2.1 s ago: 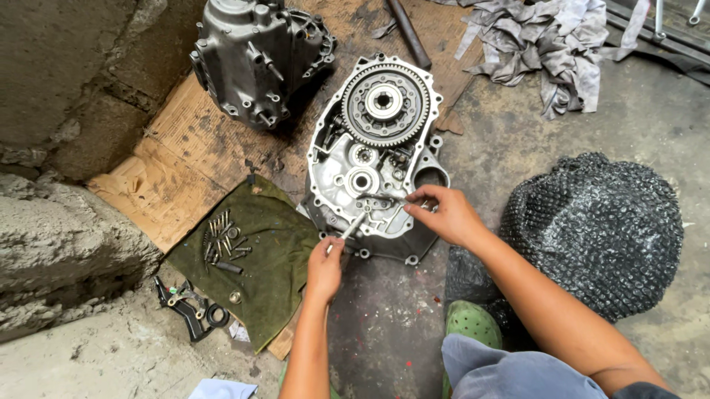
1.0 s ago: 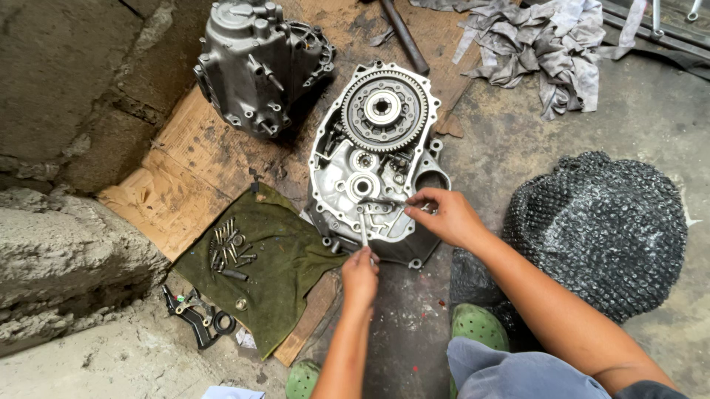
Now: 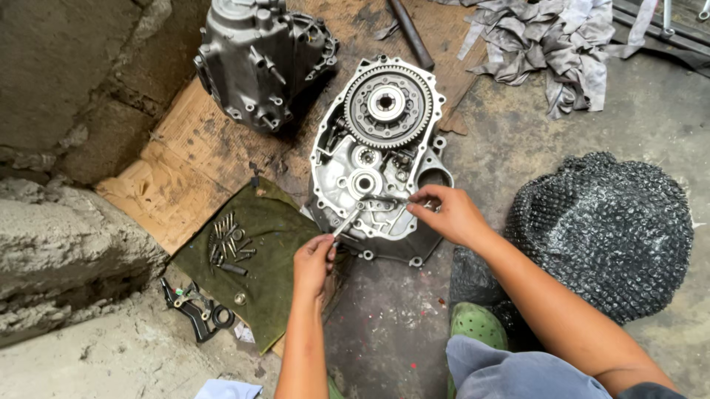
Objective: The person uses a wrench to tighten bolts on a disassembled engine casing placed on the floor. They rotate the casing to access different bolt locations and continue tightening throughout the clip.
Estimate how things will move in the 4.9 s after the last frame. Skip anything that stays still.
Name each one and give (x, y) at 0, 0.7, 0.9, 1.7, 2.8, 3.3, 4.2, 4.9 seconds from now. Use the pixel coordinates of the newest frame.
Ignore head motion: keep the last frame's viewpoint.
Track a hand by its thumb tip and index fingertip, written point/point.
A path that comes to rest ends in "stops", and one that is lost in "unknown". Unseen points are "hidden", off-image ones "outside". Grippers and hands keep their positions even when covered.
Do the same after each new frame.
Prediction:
silver wrench: (344, 226) (343, 223) (337, 199) (334, 222) (347, 191) (353, 234) (340, 201) (349, 230)
left hand: (330, 239)/(335, 239) (329, 231)/(331, 237) (322, 188)/(320, 188) (319, 231)/(320, 233) (331, 180)/(331, 184) (349, 247)/(355, 252) (329, 197)/(326, 197) (343, 243)/(348, 248)

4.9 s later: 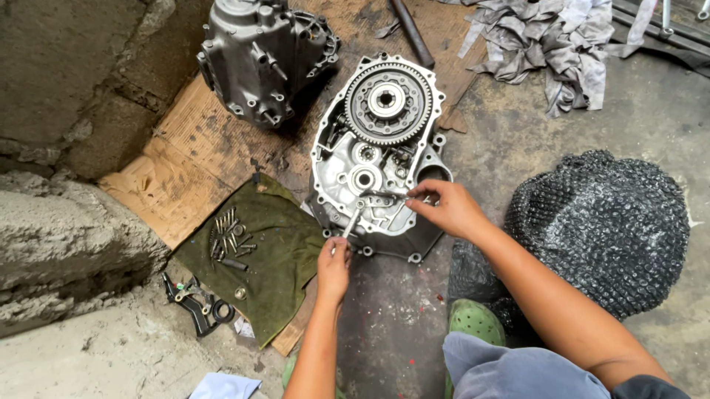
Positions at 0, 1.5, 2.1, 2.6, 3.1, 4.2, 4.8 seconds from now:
silver wrench: (349, 227) (346, 180) (350, 222) (362, 224) (344, 217) (351, 229) (340, 194)
left hand: (342, 240)/(348, 245) (339, 170)/(340, 173) (342, 236)/(351, 240) (360, 237)/(367, 242) (337, 223)/(338, 233) (349, 235)/(354, 245) (332, 192)/(326, 187)

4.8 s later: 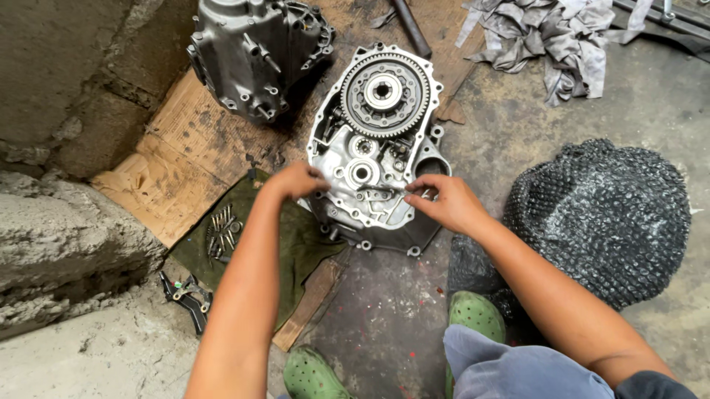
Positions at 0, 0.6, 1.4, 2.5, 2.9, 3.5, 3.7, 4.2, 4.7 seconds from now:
silver wrench: (337, 188) (337, 221) (349, 218) (341, 217) (356, 219) (336, 206) (341, 180) (340, 218) (362, 222)
left hand: (330, 186)/(324, 182) (331, 230)/(335, 233) (341, 228)/(344, 246) (334, 227)/(338, 228) (352, 232)/(358, 245) (326, 211)/(317, 212) (336, 176)/(330, 164) (330, 227)/(332, 232) (361, 234)/(369, 252)

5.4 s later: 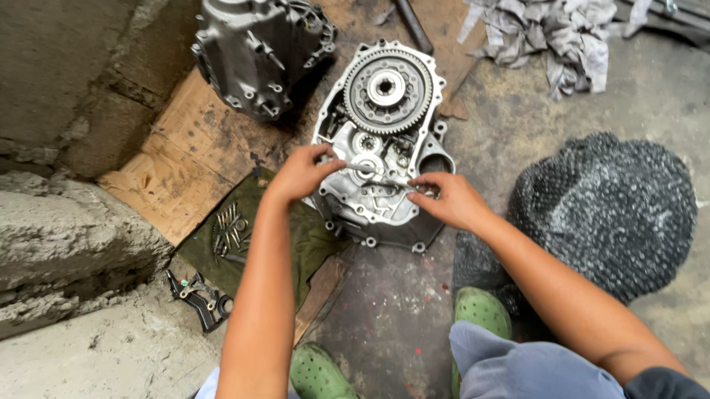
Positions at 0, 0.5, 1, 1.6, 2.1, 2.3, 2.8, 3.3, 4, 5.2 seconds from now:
silver wrench: (349, 165) (348, 213) (359, 216) (345, 164) (358, 217) (361, 220) (343, 210) (333, 207) (355, 216) (361, 221)
left hand: (338, 169)/(330, 168) (338, 224)/(342, 230) (357, 228)/(363, 245) (325, 166)/(326, 170) (354, 234)/(359, 240) (362, 235)/(368, 243) (332, 215)/(330, 221) (323, 215)/(323, 220) (349, 229)/(352, 241) (357, 236)/(359, 233)

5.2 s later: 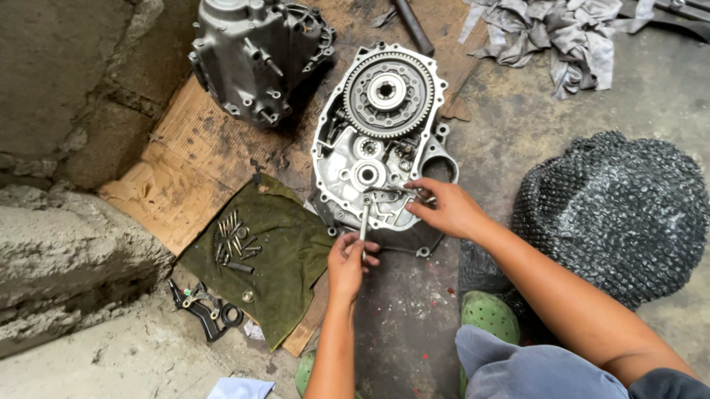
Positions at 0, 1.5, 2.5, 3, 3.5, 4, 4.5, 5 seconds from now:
silver wrench: (364, 225) (346, 208) (369, 228) (368, 225) (363, 222) (346, 186) (359, 224) (370, 226)
left hand: (360, 241)/(362, 237) (336, 213)/(332, 221) (369, 245)/(375, 255) (368, 239)/(377, 249) (363, 233)/(368, 248) (336, 183)/(327, 169) (350, 236)/(356, 247) (370, 239)/(379, 247)

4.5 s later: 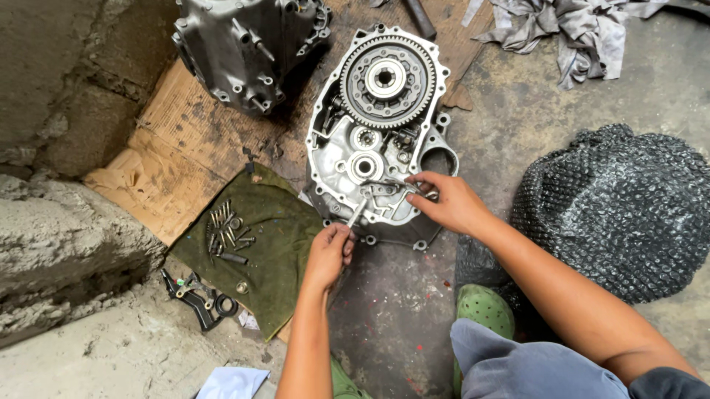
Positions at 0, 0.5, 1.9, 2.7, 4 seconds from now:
silver wrench: (355, 215) (367, 217) (349, 215) (355, 213) (370, 215)
left hand: (346, 227)/(352, 239) (366, 230)/(376, 238) (345, 229)/(351, 236) (350, 230)/(355, 238) (372, 232)/(383, 238)

